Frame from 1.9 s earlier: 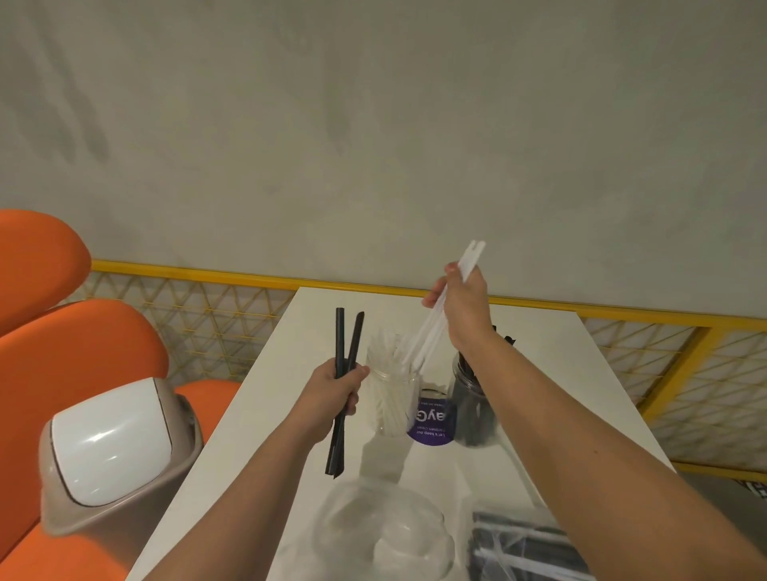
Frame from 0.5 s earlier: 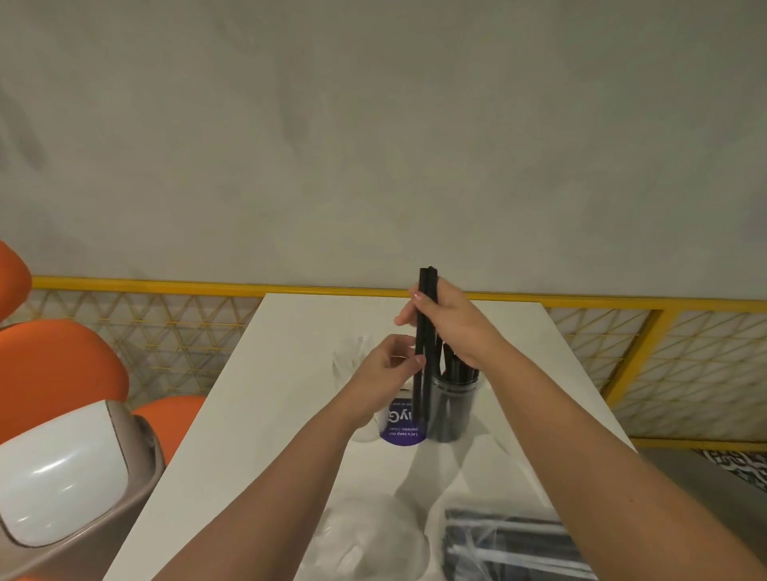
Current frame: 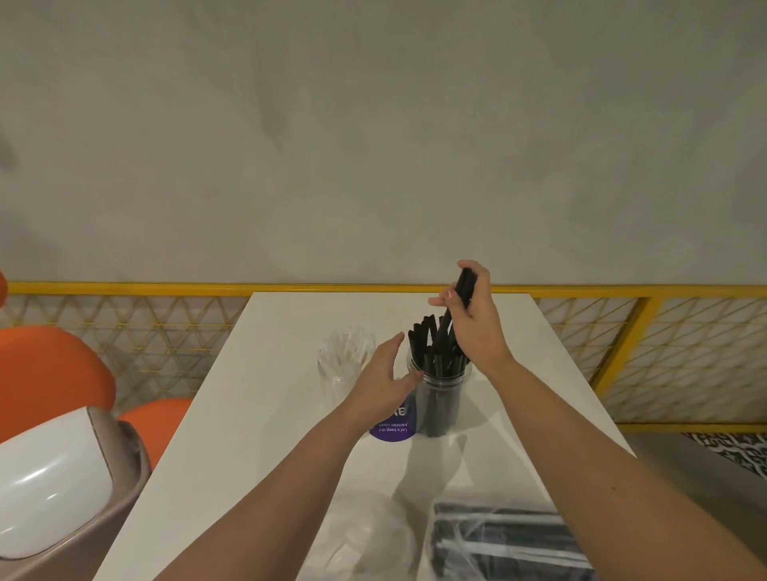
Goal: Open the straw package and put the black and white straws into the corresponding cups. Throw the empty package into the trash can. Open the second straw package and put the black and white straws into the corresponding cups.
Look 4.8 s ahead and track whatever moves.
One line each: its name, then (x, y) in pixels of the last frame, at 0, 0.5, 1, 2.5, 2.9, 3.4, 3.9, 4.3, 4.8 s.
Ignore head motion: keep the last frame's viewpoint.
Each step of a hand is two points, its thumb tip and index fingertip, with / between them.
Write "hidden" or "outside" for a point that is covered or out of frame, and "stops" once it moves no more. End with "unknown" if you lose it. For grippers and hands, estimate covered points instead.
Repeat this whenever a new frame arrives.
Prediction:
bunch of black straws: (454, 317) (424, 349) hidden hidden hidden hidden hidden hidden hidden
empty clear plastic bag: (360, 539) (360, 539) (337, 554) (95, 493) (94, 496) (92, 500) hidden hidden hidden
white trash can swing lid: (48, 482) (48, 482) (48, 482) (11, 438) (10, 476) (30, 463) (7, 478) (33, 489) (33, 489)
left hand: (424, 370)/(401, 329) (398, 401)/(400, 372) outside/(313, 486) (82, 493)/(75, 490) (40, 472)/(53, 483) (77, 515)/(74, 520) (100, 451)/(90, 446) (296, 448)/(290, 422) (462, 542)/(450, 472)
right hand: (450, 287)/(454, 265) (415, 330)/(406, 322) outside/(331, 490) (142, 493)/(126, 480) (171, 475)/(157, 461) (214, 468)/(197, 463) (189, 466)/(183, 444) (324, 518)/(323, 434) (510, 555)/(498, 469)

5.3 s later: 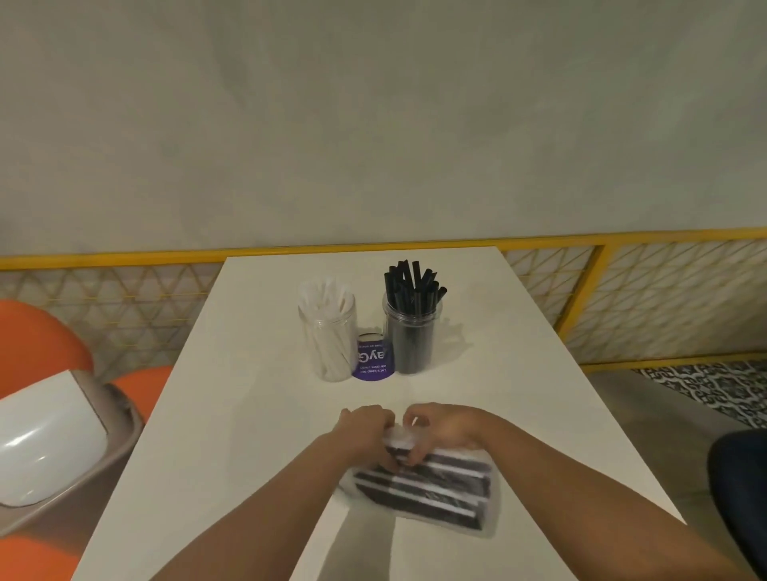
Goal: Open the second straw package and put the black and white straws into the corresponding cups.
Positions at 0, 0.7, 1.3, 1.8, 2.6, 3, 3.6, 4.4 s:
clear plastic bag of straws: (423, 483) (373, 430) (356, 409) (367, 451) (370, 449) (372, 462) (378, 459) (364, 444)
left hand: (400, 462)/(389, 433) (380, 410)/(369, 400) (345, 355)/(342, 355) (371, 357)/(363, 360) (327, 417)/(336, 423) (355, 424)/(346, 427) (312, 394)/(306, 414) (287, 411)/(273, 394)
right hand: (404, 466)/(400, 436) (382, 402)/(358, 357) (377, 348)/(373, 334) (359, 338)/(362, 341) (383, 372)/(371, 362) (365, 384)/(368, 372) (422, 419)/(395, 386) (436, 403)/(427, 405)

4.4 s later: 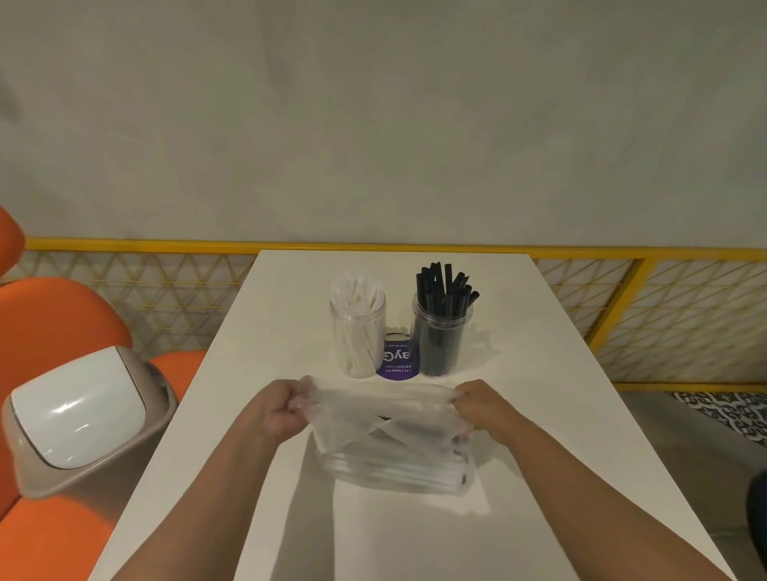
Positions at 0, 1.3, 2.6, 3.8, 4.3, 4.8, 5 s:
clear plastic bag of straws: (389, 441) (383, 433) (385, 447) (386, 456) stops
bunch of black and white straws: hidden hidden hidden (381, 448) (380, 410) (388, 380) (382, 377)
left hand: (315, 402)/(303, 383) (328, 399)/(330, 409) (403, 452)/(403, 432) (379, 467)/(381, 451) (394, 429)/(394, 418) (414, 378)/(416, 379) (407, 366)/(410, 369)
right hand: (461, 407)/(452, 408) (445, 403)/(442, 397) (440, 389)/(435, 353) (423, 404)/(421, 405) (446, 359)/(417, 385) (395, 335)/(392, 337) (392, 329)/(392, 338)

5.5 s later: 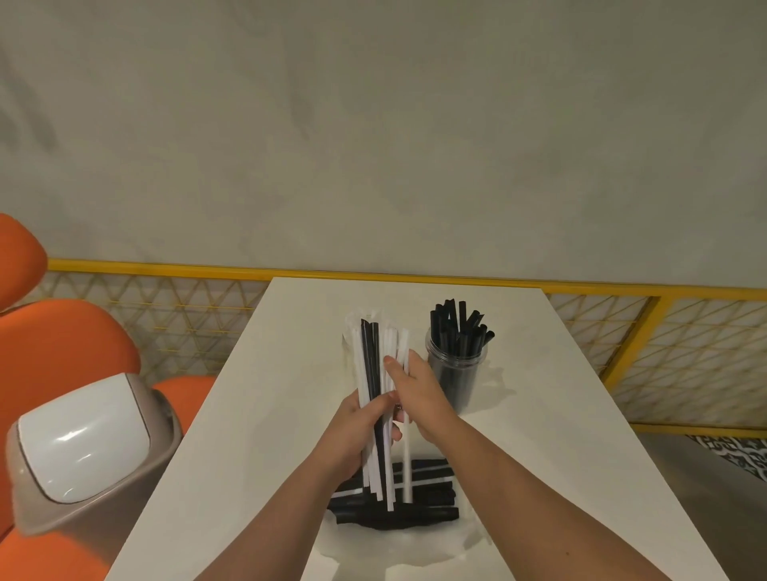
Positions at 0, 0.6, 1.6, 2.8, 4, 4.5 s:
bunch of black and white straws: (378, 410) (333, 398) (325, 382) (337, 384) (371, 380) (360, 363)
bunch of white straws: (403, 407) (399, 356) (381, 314) hidden hidden hidden
bunch of black straws: hidden hidden hidden hidden (401, 357) (488, 263)
left hand: (395, 391)/(403, 395) (347, 380)/(353, 382) (341, 363)/(352, 367) (355, 368)/(358, 371) (383, 351)/(395, 363) (373, 336)/(378, 345)
right hand: (388, 356)/(384, 366) (409, 311)/(402, 317) (383, 294)/(396, 264) (332, 316)/(333, 304) (407, 289)/(400, 295) (502, 211)/(500, 202)

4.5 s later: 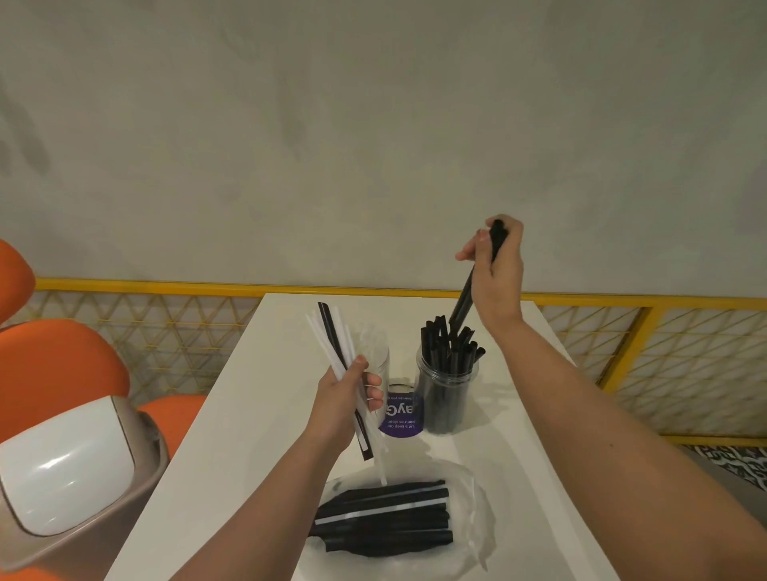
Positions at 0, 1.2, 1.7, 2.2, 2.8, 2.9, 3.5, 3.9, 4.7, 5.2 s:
bunch of black and white straws: (349, 383) (352, 390) (305, 397) (298, 386) (306, 389) (308, 389) (300, 392) (311, 385) (364, 381) (364, 378)
bunch of white straws: hidden (367, 393) (398, 278) (362, 315) (361, 335) (358, 337) hidden hidden hidden hidden
black straw: hidden hidden hidden hidden hidden hidden hidden hidden (432, 299) (458, 324)
left hand: (362, 356)/(368, 364) (364, 356)/(386, 389) (314, 375)/(331, 383) (308, 363)/(324, 371) (317, 366)/(332, 374) (320, 366)/(335, 375) (313, 369)/(327, 377) (324, 362)/(341, 372) (385, 358)/(399, 376) (380, 354)/(396, 371)
right hand: (487, 231)/(485, 221) (355, 338)/(356, 359) (408, 245)/(398, 253) (355, 298)/(351, 302) (361, 318)/(361, 280) (362, 315)/(353, 279) (322, 337)/(310, 325) (350, 333)/(339, 327) (460, 244)/(468, 226) (458, 287)/(455, 262)

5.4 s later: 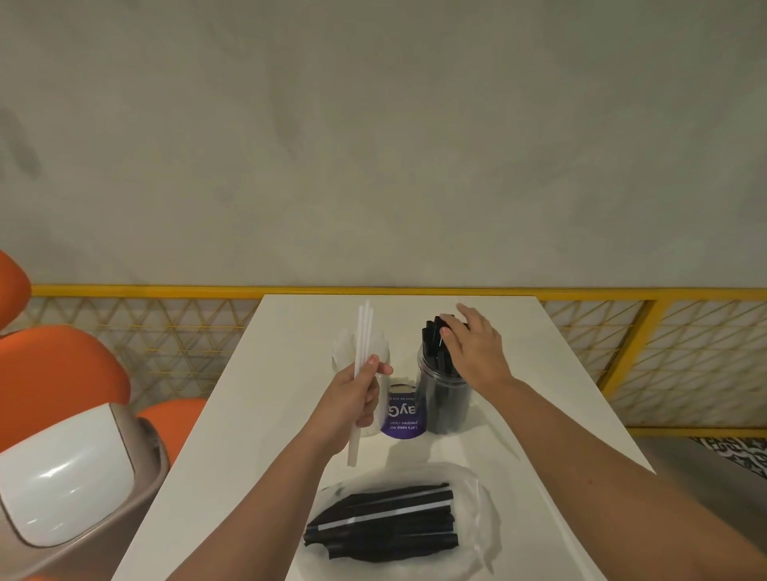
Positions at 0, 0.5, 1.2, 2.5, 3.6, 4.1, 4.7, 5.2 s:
clear plastic bag of straws: (393, 525) (393, 525) (393, 525) (393, 525) (390, 509) (390, 521) (387, 530) (385, 538)
bunch of black and white straws: (360, 382) (376, 376) (394, 311) (363, 373) hidden hidden hidden hidden
bunch of black and white straws: hidden hidden hidden hidden hidden (384, 510) (380, 511) (379, 449)
left hand: (375, 357)/(392, 374) (398, 362)/(405, 379) (373, 372)/(333, 334) (357, 335)/(351, 305) (389, 513)/(387, 475) (385, 517)/(383, 496) (373, 527)/(374, 519) (394, 474)/(394, 471)
right hand: (447, 329)/(444, 315) (371, 325)/(370, 322) (403, 270)/(390, 274) (356, 333)/(364, 300) (412, 537)/(408, 461) (411, 540)/(415, 458) (422, 456)/(419, 463) (440, 415)/(417, 445)

